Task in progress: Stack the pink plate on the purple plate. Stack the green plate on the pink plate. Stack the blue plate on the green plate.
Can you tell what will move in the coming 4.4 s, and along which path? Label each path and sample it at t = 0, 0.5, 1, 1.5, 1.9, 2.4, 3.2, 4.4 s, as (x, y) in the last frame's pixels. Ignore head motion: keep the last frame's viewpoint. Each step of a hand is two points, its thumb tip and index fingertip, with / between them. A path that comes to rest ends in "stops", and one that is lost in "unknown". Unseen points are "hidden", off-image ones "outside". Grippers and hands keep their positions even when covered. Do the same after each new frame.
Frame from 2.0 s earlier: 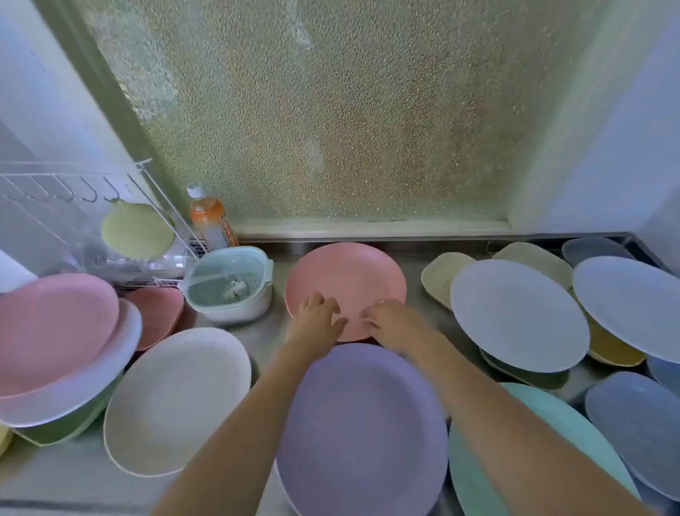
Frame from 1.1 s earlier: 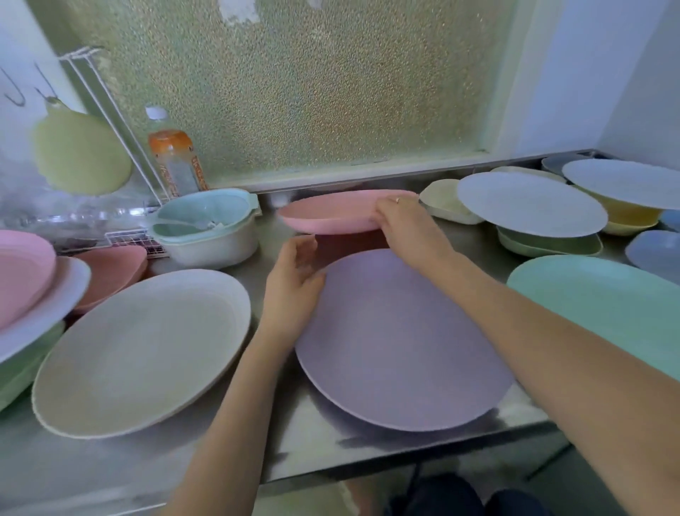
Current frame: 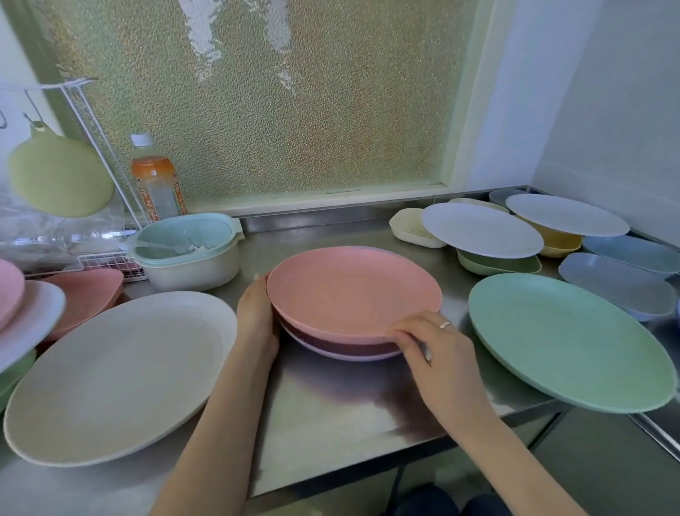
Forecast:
large purple plate: (345, 352) (396, 378) stops
large pink plate: (354, 294) (357, 292) (357, 400) stops
green plate: (569, 340) (569, 340) (569, 340) (553, 321) (462, 261) (442, 297) (448, 309) (359, 389)
left hand: (267, 276)/(288, 279) (287, 294)/(303, 279) (297, 292)/(314, 279) (305, 290)/(322, 278) (337, 278)/(345, 274) (355, 293)/(351, 272) (388, 291)/(393, 269) outside
right hand: (396, 337)/(389, 337) (390, 339)/(386, 346) (485, 343)/(479, 335) (496, 336)/(490, 327) (428, 331)/(412, 306) (405, 337)/(391, 325) (442, 330)/(424, 324) outside

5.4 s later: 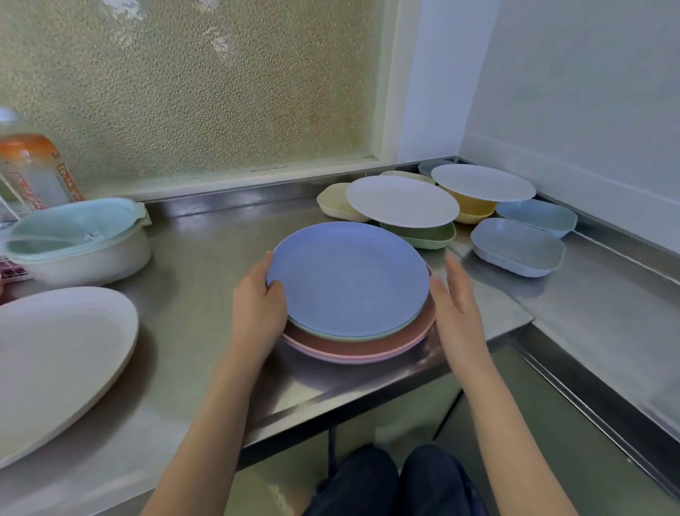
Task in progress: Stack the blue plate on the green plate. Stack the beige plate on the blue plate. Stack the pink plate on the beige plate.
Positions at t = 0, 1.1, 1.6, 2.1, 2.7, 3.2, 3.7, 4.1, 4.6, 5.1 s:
blue plate: (348, 280) (195, 365) stops
beige plate: (48, 364) (48, 364) (48, 364) outside (38, 256) (256, 267) (242, 287) (247, 290) (244, 300) (244, 300)
left hand: (270, 289)/(293, 262) (116, 304)/(110, 275) outside outside outside (179, 286)/(188, 260) (150, 294)/(177, 304) (162, 302)/(178, 274) (151, 305)/(158, 276) outside
right hand: (431, 269)/(444, 244) (327, 288)/(345, 251) outside (30, 444)/outside (119, 325)/(85, 316) (263, 328)/(251, 320) (248, 352)/(233, 346) (254, 349)/(244, 354) (233, 342)/(231, 348) outside

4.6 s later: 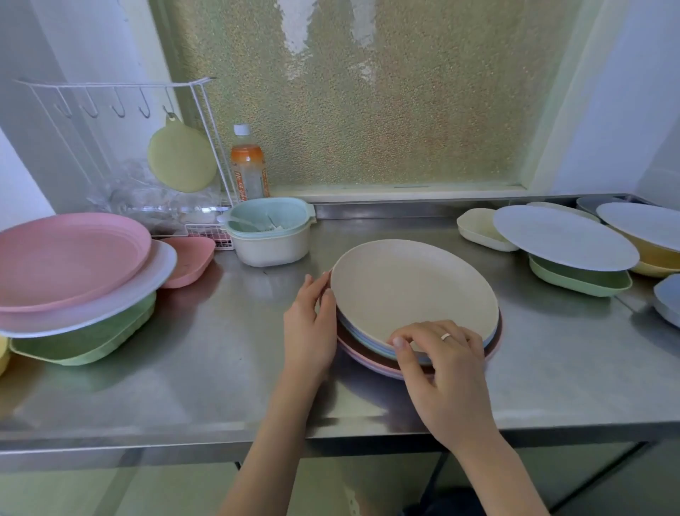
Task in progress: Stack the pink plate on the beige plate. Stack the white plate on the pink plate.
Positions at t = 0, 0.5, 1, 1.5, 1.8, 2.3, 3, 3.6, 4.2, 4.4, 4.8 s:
pink plate: (66, 260) (64, 258) (80, 249) (260, 225) (375, 253) (416, 293) (413, 294) (464, 315) stops
white plate: (564, 237) (564, 237) (564, 237) (564, 237) (564, 237) (564, 237) (564, 237) (564, 237) (565, 226) (556, 219) (482, 252)
left hand: (326, 289)/(333, 267) (97, 291)/(93, 273) (87, 279)/(101, 282) (242, 258)/(254, 255) (365, 290)/(371, 286) (405, 340)/(409, 340) (348, 276)/(345, 263) (411, 257)/(421, 241) (407, 249)/(414, 237) (406, 249)/(414, 238) (398, 253)/(413, 246)
right hand: (400, 338)/(391, 343) (162, 304)/(176, 323) (171, 288)/(159, 288) (346, 202)/(350, 194) (444, 254)/(450, 231) (501, 304)/(491, 275) (505, 302)/(502, 274) (567, 281)/(549, 265) (594, 258)/(574, 246) (597, 251)/(575, 239) (524, 304)/(501, 295)

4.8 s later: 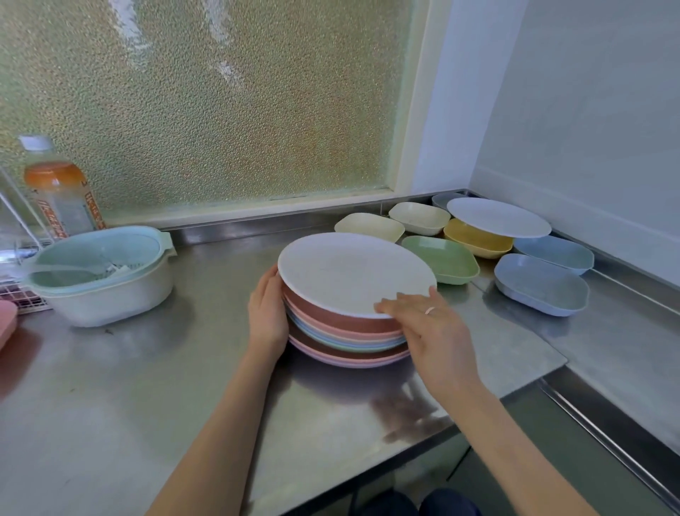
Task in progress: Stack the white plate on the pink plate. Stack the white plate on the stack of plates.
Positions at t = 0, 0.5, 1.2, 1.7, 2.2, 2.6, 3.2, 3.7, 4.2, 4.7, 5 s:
white plate: (497, 217) (497, 217) (497, 217) (501, 215) (465, 203) (369, 261) (359, 279) (306, 294) (165, 369) stops
left hand: (277, 278)/(293, 266) (282, 272)/(296, 260) (445, 209)/(458, 192) (463, 235)/(472, 224) (416, 184)/(408, 167) (301, 251)/(284, 224) (289, 267)/(295, 250) (223, 290)/(240, 266) (48, 364)/(53, 326) outside outside
right hand: (402, 315)/(382, 307) (414, 322)/(374, 305) (495, 245)/(487, 232) (500, 235)/(490, 233) (490, 242)/(464, 225) (411, 313)/(382, 299) (424, 268)/(424, 249) (374, 283)/(377, 260) (270, 304)/(274, 278) outside outside

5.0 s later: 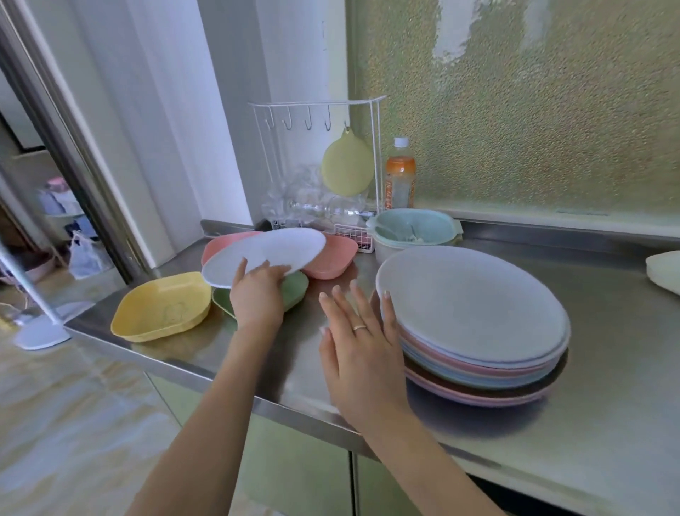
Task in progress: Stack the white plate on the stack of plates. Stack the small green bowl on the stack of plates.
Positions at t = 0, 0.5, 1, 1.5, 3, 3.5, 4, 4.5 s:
white plate: (265, 255) (456, 255) (480, 299) (467, 298) (465, 339) stops
small green bowl: (285, 290) (285, 290) (285, 290) (285, 290) (272, 291) (400, 216) (478, 285) (466, 321)
left hand: (270, 271)/(282, 259) (445, 310)/(474, 301) (513, 358)/(507, 343) (389, 276)/(394, 259) (295, 312)/(308, 291) (407, 258)/(431, 237) (482, 324)/(520, 321) (371, 247)/(379, 228)
right hand: (328, 326)/(325, 299) (528, 253)/(566, 230) (561, 317)/(580, 286) (550, 316)/(565, 284) (583, 320)/(570, 297) (584, 320)/(567, 298) (585, 321)/(562, 297) (578, 321)/(565, 297)

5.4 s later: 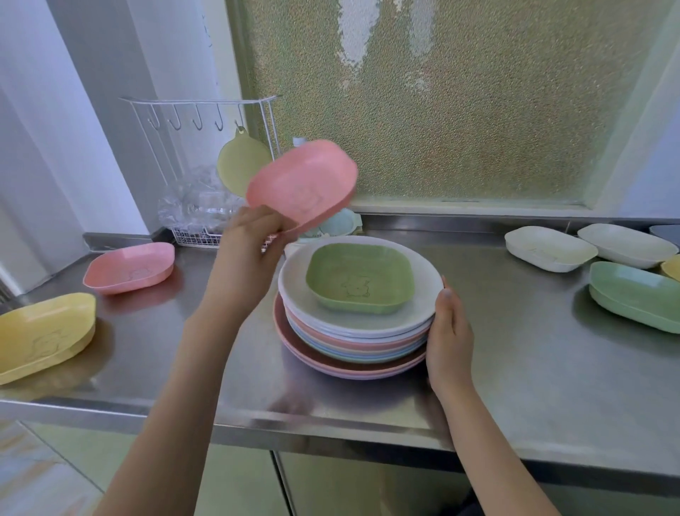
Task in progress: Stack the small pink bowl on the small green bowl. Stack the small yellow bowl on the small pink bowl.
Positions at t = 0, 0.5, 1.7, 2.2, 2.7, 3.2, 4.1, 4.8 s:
small salmon-pink bowl: (302, 188) (361, 271) (360, 270) (360, 270) (360, 270) hidden hidden hidden
small pink bowl: (129, 267) (129, 267) (137, 272) (270, 209) (347, 255) (360, 265) (367, 273) (367, 273)
small yellow bowl: (42, 336) (42, 336) (42, 336) (42, 336) (42, 336) (42, 336) (42, 323) (371, 226)
left hand: (286, 232)/(289, 235) (334, 293)/(344, 290) (164, 289)/(160, 287) (293, 242)/(296, 239) (374, 291)/(374, 299) (395, 284)/(387, 286) (76, 338)/(88, 341) (317, 220)/(291, 205)
right hand: (447, 291)/(436, 275) (447, 291)/(434, 276) (449, 292)/(433, 278) (449, 291)/(432, 276) (448, 291)/(433, 279) (444, 291)/(443, 274) (135, 359)/(117, 320) (435, 236)/(431, 200)

